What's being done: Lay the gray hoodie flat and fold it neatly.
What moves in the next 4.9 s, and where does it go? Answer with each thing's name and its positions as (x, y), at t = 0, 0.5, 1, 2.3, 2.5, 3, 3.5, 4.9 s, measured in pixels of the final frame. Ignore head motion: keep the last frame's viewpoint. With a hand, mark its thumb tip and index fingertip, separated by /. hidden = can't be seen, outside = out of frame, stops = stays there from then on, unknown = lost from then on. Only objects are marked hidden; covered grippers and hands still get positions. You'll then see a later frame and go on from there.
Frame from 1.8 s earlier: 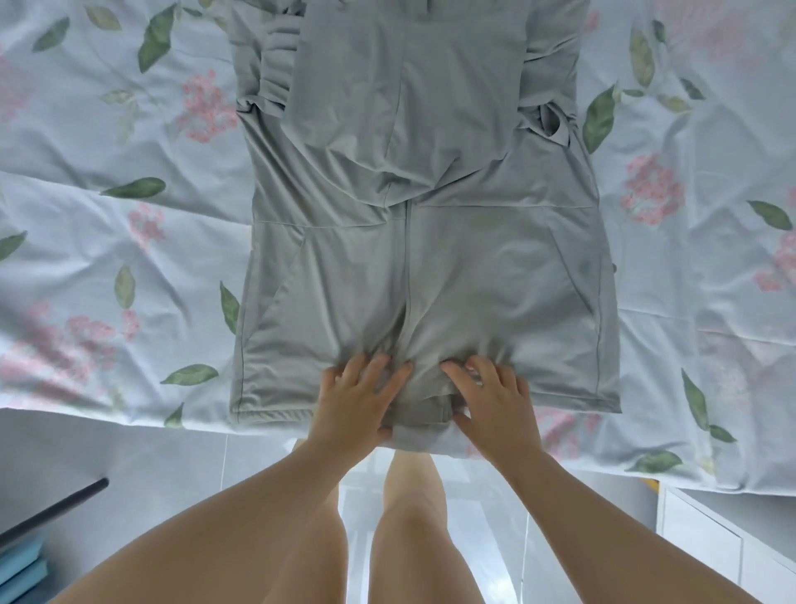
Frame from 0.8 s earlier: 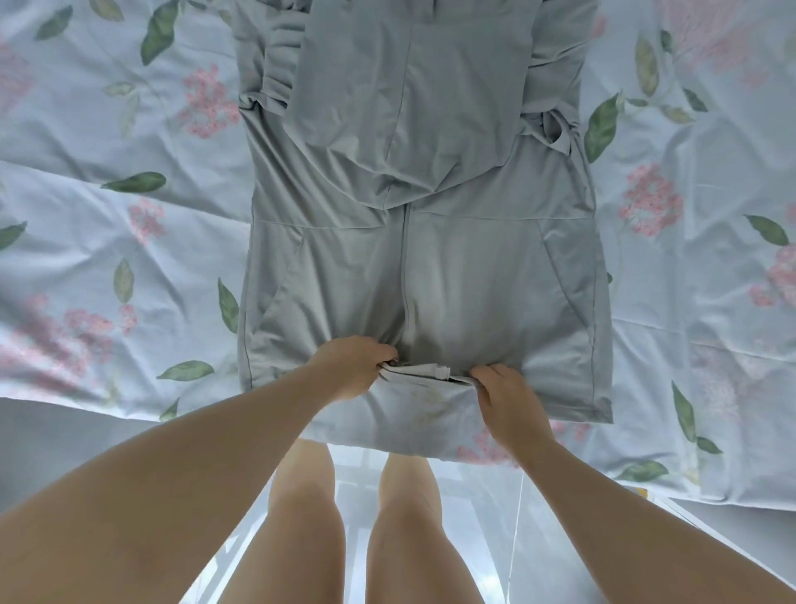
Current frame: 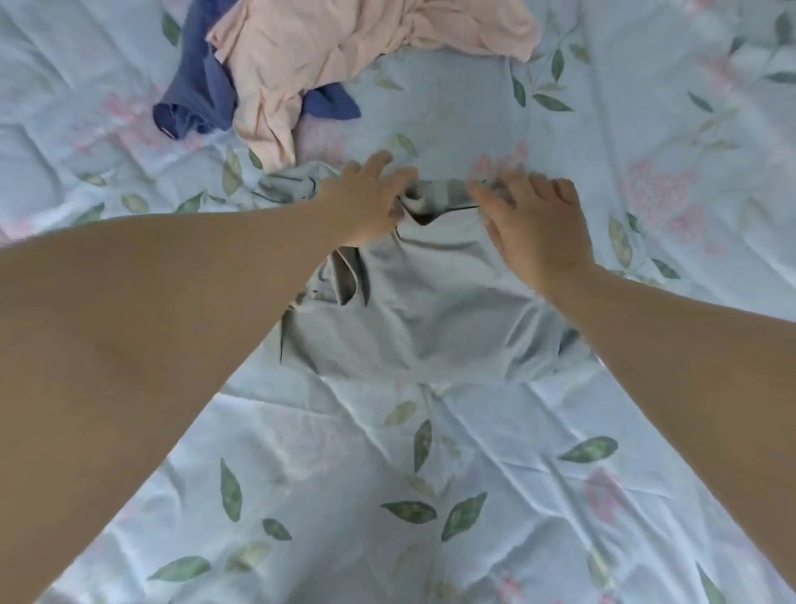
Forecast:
gray hoodie: (435, 286) (424, 268) (413, 263) (414, 263) (414, 264) (420, 269) (414, 272) (283, 394)
left hand: (389, 212)/(406, 172) (344, 277)/(319, 222) (242, 174)/(225, 172) (257, 349)/(252, 339) (277, 336)/(269, 331) (401, 235)/(394, 191) (423, 217)/(412, 174) (169, 347)/(173, 348)
right hand: (504, 223)/(483, 189) (534, 261)/(573, 235) (545, 222)/(589, 192) (458, 341)/(479, 352) (441, 326)/(442, 348) (420, 317)/(429, 336) (426, 320)/(440, 354) (391, 379)/(382, 370)

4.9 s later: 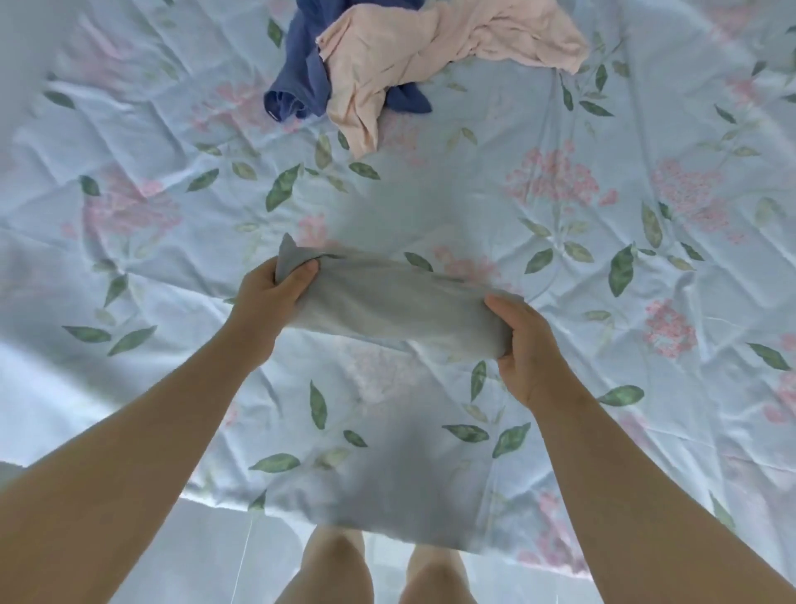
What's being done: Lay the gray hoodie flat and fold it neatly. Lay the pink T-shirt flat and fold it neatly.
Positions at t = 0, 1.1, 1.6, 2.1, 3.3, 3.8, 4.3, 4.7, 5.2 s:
gray hoodie: (398, 303) (377, 427) (405, 344) (599, 423) outside outside outside stops
left hand: (318, 260)/(319, 262) (311, 425)/(298, 426) (319, 319)/(307, 282) (775, 511)/(719, 378) outside outside outside (784, 500)/(776, 421) (607, 485)/(588, 410)
right hand: (481, 297)/(475, 289) (390, 454)/(404, 452) (462, 364)/(459, 371) outside outside outside outside outside (726, 515)/(701, 424)

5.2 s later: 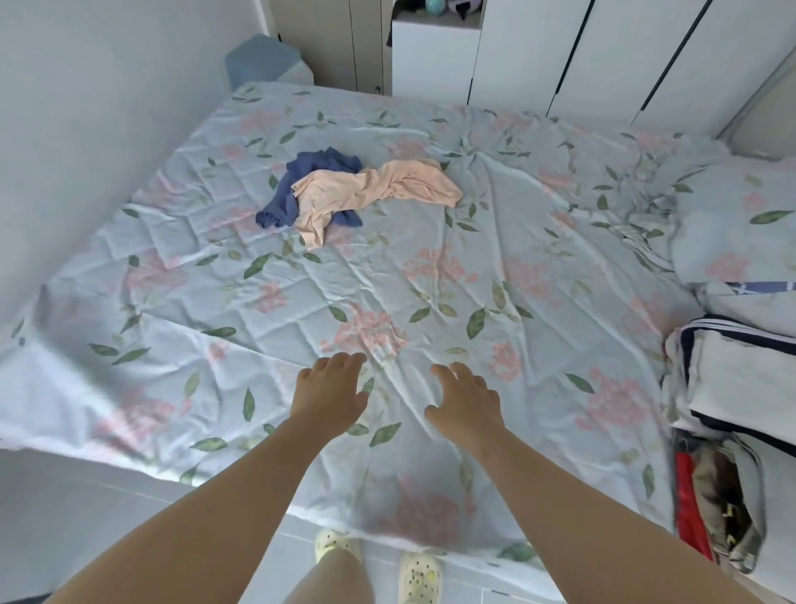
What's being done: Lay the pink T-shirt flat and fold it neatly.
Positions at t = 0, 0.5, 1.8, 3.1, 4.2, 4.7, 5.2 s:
pink T-shirt with dog print: (367, 188) (367, 188) (356, 202) (343, 299) (358, 328) (343, 311) (384, 353)
left hand: (366, 382)/(363, 348) (282, 307)/(289, 284) (303, 244)/(305, 248) (238, 205)/(236, 211) (254, 203)/(284, 229) (244, 200)/(265, 208) (292, 245)/(305, 253)
right hand: (431, 404)/(431, 364) (333, 327)/(345, 302) (341, 301)/(348, 285) (294, 288)/(330, 247) (284, 211)/(290, 224) (296, 299)/(306, 302) (325, 208)/(311, 210)

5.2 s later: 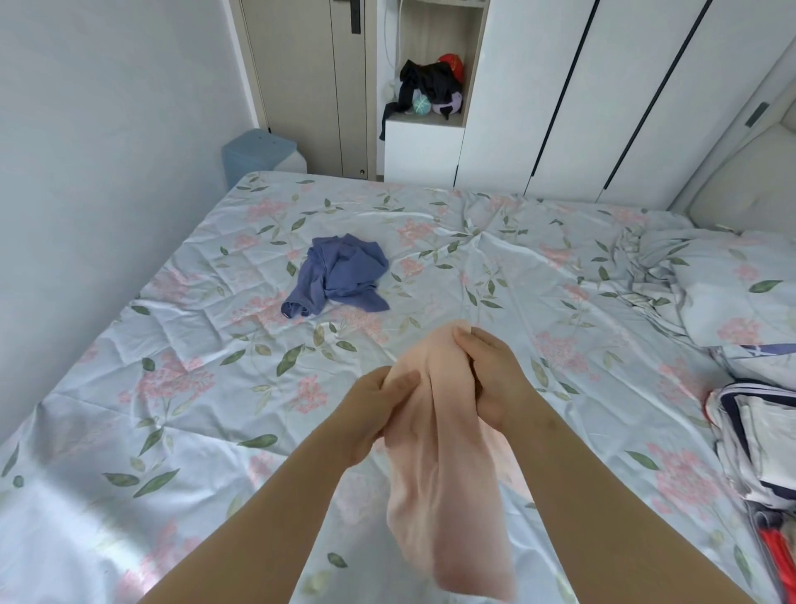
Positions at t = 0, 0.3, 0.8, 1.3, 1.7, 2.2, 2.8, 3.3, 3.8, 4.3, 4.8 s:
pink T-shirt with dog print: (445, 448) (406, 430) (418, 444) (407, 432) (420, 420) (410, 419) (428, 425) (407, 422) (343, 546) outside (439, 471)
left hand: (417, 367)/(421, 371) (371, 333)/(380, 335) (447, 360)/(452, 349) (413, 320)/(418, 332) (404, 300)/(405, 308) (424, 361)/(423, 356) (331, 375)/(321, 389) (296, 298)/(294, 289) (157, 305)/(83, 245) (153, 247)/(42, 112) (361, 329)/(363, 290)
right hand: (449, 328)/(438, 331) (431, 410)/(428, 412) (460, 346)/(437, 347) (446, 330)/(447, 340) (461, 310)/(459, 312) (478, 285)/(472, 299) (542, 317)/(530, 315) (581, 304)/(563, 297) (683, 350)/(657, 290) outside (554, 335)/(548, 317)

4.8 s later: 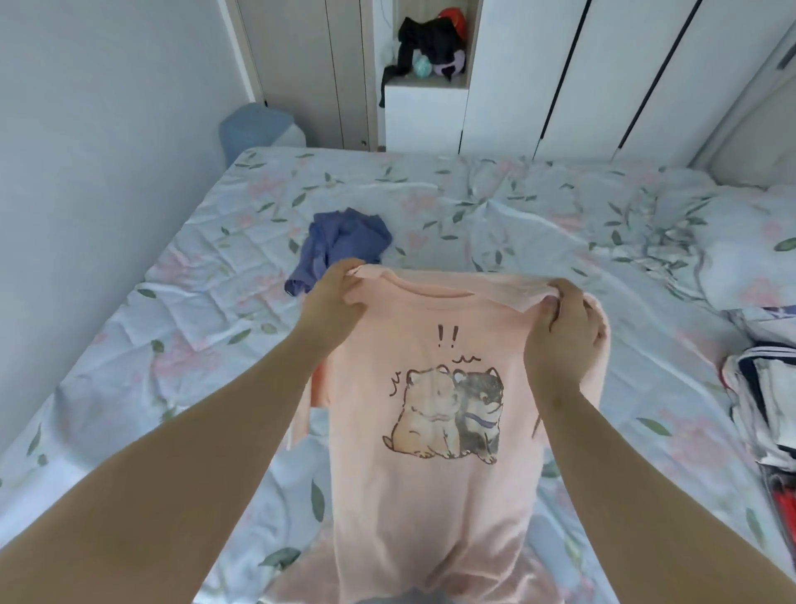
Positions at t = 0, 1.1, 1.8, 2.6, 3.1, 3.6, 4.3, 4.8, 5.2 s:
pink T-shirt with dog print: (442, 442) (435, 411) (426, 405) (428, 417) (430, 409) (428, 417) (437, 416) (437, 416) (429, 409)
left hand: (359, 303)/(360, 263) (364, 356)/(348, 340) (316, 334)/(314, 326) (458, 372)/(446, 343) (457, 376)/(444, 345) (457, 377)/(443, 346) (422, 380)/(423, 357) (323, 355)/(305, 371) (319, 372)/(314, 375)
right hand: (559, 302)/(553, 283) (428, 363)/(421, 344) (429, 366)/(420, 349) (500, 375)/(511, 363) (567, 348)/(564, 345) (548, 379)/(553, 385) (477, 361)/(473, 354) (380, 385)/(391, 360) (380, 392)/(391, 363)

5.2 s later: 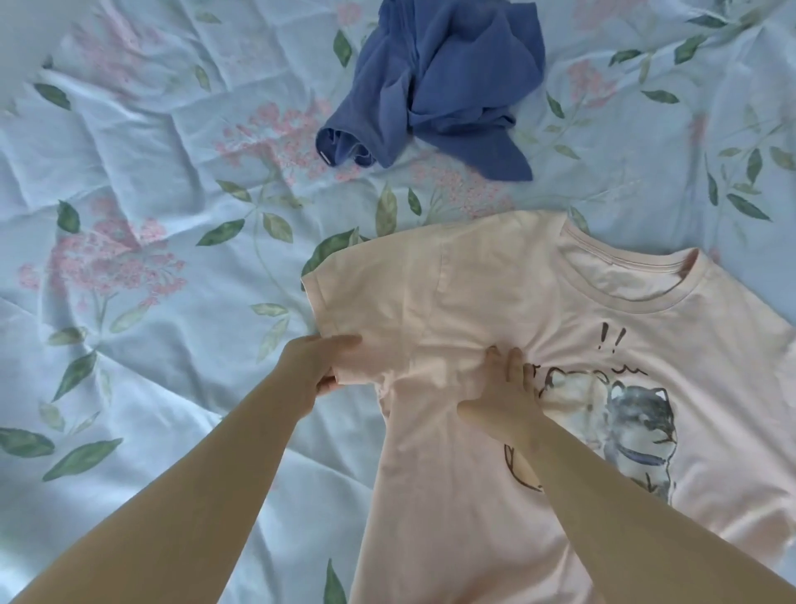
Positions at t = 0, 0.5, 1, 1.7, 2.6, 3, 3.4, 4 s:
pink T-shirt with dog print: (566, 479) (569, 487) (571, 481) (577, 479) (526, 479) (543, 484) (555, 505) (580, 555)
left hand: (361, 342)/(350, 343) (379, 297)/(340, 255) (542, 368)/(540, 318) (589, 400)/(573, 343) (574, 584)/(572, 519) outside outside outside
right hand: (466, 401)/(493, 341) (477, 391)/(493, 339) (751, 460)/(763, 447) outside outside outside outside outside

